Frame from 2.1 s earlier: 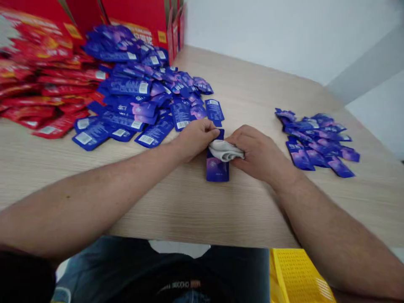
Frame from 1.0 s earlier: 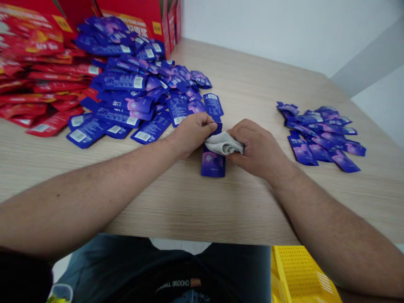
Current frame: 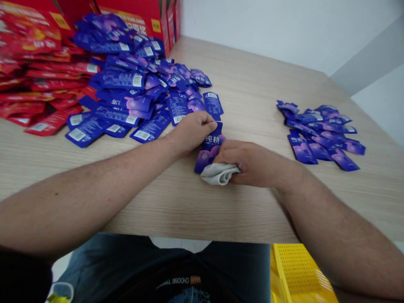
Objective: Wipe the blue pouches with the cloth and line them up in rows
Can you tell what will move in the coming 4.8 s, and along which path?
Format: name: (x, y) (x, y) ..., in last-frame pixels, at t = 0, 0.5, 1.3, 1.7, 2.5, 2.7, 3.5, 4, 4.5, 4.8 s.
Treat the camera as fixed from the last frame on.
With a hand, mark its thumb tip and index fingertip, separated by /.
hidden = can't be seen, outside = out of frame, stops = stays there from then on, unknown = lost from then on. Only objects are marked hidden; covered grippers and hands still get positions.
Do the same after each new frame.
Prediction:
white folded cloth: (219, 173) (218, 158) (221, 156) (222, 147) (233, 133) (234, 133) (244, 126) (255, 118) (220, 151) (225, 140)
blue pouch: (209, 150) (210, 149) (208, 154) (208, 157) (212, 153) (210, 153) (222, 144) (224, 148) (215, 155) (216, 155)
left hand: (216, 126)/(214, 130) (215, 125)/(213, 128) (217, 127)/(215, 130) (217, 128)/(215, 130) (215, 124)/(213, 126) (211, 123)/(209, 121) (214, 125)/(208, 117) (220, 125)/(216, 131) (221, 127)/(213, 135) (220, 127)/(213, 134)
right hand: (225, 173)/(216, 172) (222, 162)/(216, 157) (224, 158)/(219, 154) (224, 153)/(223, 149) (228, 137)/(231, 134) (229, 136)/(231, 132) (238, 127)/(240, 124) (248, 119)/(251, 114) (228, 156)/(214, 150) (231, 148)/(220, 140)

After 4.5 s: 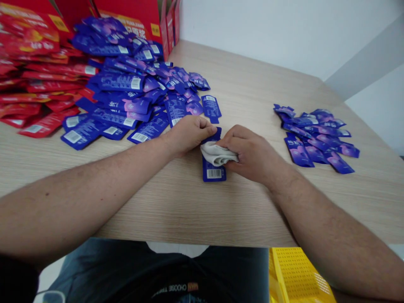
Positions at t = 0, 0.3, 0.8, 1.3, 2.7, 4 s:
white folded cloth: (218, 154) (223, 143) (217, 154) (223, 145) (209, 181) (228, 138)
blue pouch: (213, 158) (215, 158) (204, 160) (209, 159) (210, 147) (217, 155)
left hand: (219, 130)/(211, 138) (218, 130)/(211, 137) (217, 129)/(212, 137) (217, 137)/(209, 139) (211, 128)/(208, 131) (213, 128)/(214, 132)
right hand: (225, 159)/(212, 153) (228, 151)/(218, 143) (226, 156)/(215, 149) (227, 152)/(219, 145) (216, 177)/(204, 173) (225, 143)/(227, 140)

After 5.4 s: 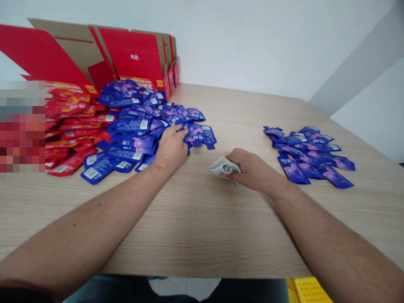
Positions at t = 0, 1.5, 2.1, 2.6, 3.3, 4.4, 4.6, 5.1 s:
white folded cloth: (225, 167) (263, 158) (228, 168) (225, 166) (236, 159) (222, 204) (218, 181) (215, 190)
blue pouch: (294, 170) (282, 177) (247, 190) (234, 193) hidden (208, 185) (210, 187) (206, 187)
left hand: (182, 143)/(188, 132) (193, 150)/(203, 142) (209, 167)/(212, 166) (215, 162)/(219, 161) unknown
right hand: (223, 173)/(221, 168) (258, 155)/(262, 158) (221, 165)/(224, 165) (220, 156)/(219, 157) (227, 158)/(228, 150) (226, 198)/(214, 198) (223, 187)/(212, 182) (222, 194)/(209, 189)

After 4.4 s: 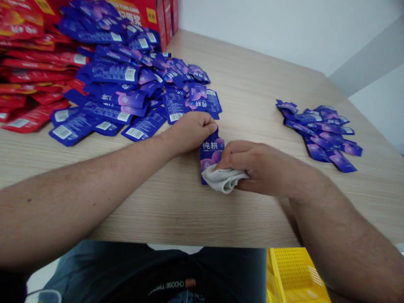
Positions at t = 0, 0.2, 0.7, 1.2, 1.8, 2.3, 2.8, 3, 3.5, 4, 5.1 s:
white folded cloth: (223, 178) (221, 154) (217, 164) (209, 185) (211, 180) (238, 148) (245, 135) (253, 127) (216, 172) (211, 176) (220, 158)
blue pouch: (211, 157) (213, 158) (208, 158) (205, 154) (207, 152) (199, 160) (218, 163) (217, 160) (208, 155) (206, 155) (206, 161)
left hand: (215, 127)/(212, 136) (214, 125)/(212, 134) (213, 127)/(213, 135) (213, 125)/(213, 133) (213, 125)/(213, 133) (203, 133)/(209, 133) (210, 140)/(214, 136) (215, 135)/(213, 137) stops
right hand: (228, 173)/(216, 171) (226, 161)/(214, 154) (223, 168)/(210, 162) (215, 181)/(202, 176) (217, 179)/(204, 175) (232, 156)/(236, 150) (237, 139)/(241, 134) (245, 128)/(248, 125) (222, 174)/(210, 170) (219, 176)/(206, 170) (223, 164)/(213, 157)

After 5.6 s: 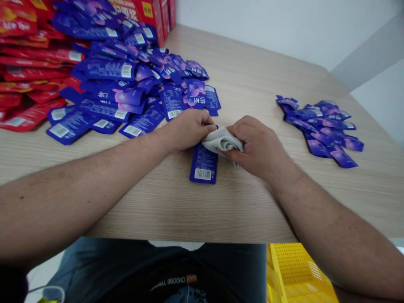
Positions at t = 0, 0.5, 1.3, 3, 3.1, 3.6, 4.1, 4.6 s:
white folded cloth: (223, 143) (220, 144) (219, 146) (237, 135) (236, 133) (248, 125) (245, 128) (259, 119)
blue pouch: (205, 159) (203, 159) (203, 158) (206, 162) (207, 163) (204, 117) (200, 97) (200, 97)
left hand: (214, 130)/(212, 135) (214, 131)/(213, 136) (212, 133)/(220, 133) (213, 143)/(224, 116) (213, 145)/(224, 119) (185, 96)/(185, 87) (175, 90)/(184, 79) (202, 120)/(213, 120)
right hand: (221, 154)/(215, 147) (220, 154)/(215, 147) (217, 152)/(217, 147) (229, 129)/(225, 127) (227, 131)/(229, 130) (243, 116)/(242, 118) (240, 119)/(239, 122) (256, 112)/(257, 117)

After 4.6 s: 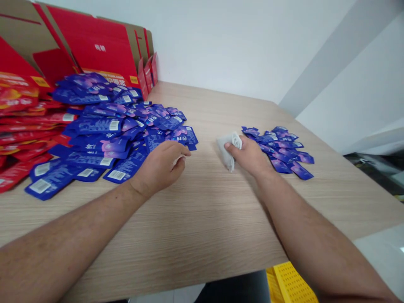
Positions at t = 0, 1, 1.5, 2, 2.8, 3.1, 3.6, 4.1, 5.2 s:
white folded cloth: (229, 150) (236, 155) (251, 151) (221, 177) (214, 170) (200, 185) (203, 166) (214, 176) (196, 192)
blue pouch: hidden hidden hidden (215, 160) (194, 197) (195, 198) (196, 196) (201, 196) (191, 180)
left hand: (181, 158)/(189, 157) (182, 161)/(191, 163) (182, 162)/(191, 164) (183, 163)/(192, 163) (190, 190)/(186, 178) (187, 198)/(186, 185) (188, 198)/(187, 181) (196, 187)/(191, 171) (191, 161)/(191, 165)
right hand: (225, 145)/(227, 148) (232, 151)/(234, 152) (247, 147)/(250, 147) (216, 180)/(208, 172) (208, 169)/(213, 167) (204, 187)/(198, 183) (207, 170)/(202, 167) (209, 177)/(213, 174) (198, 196)/(194, 191)

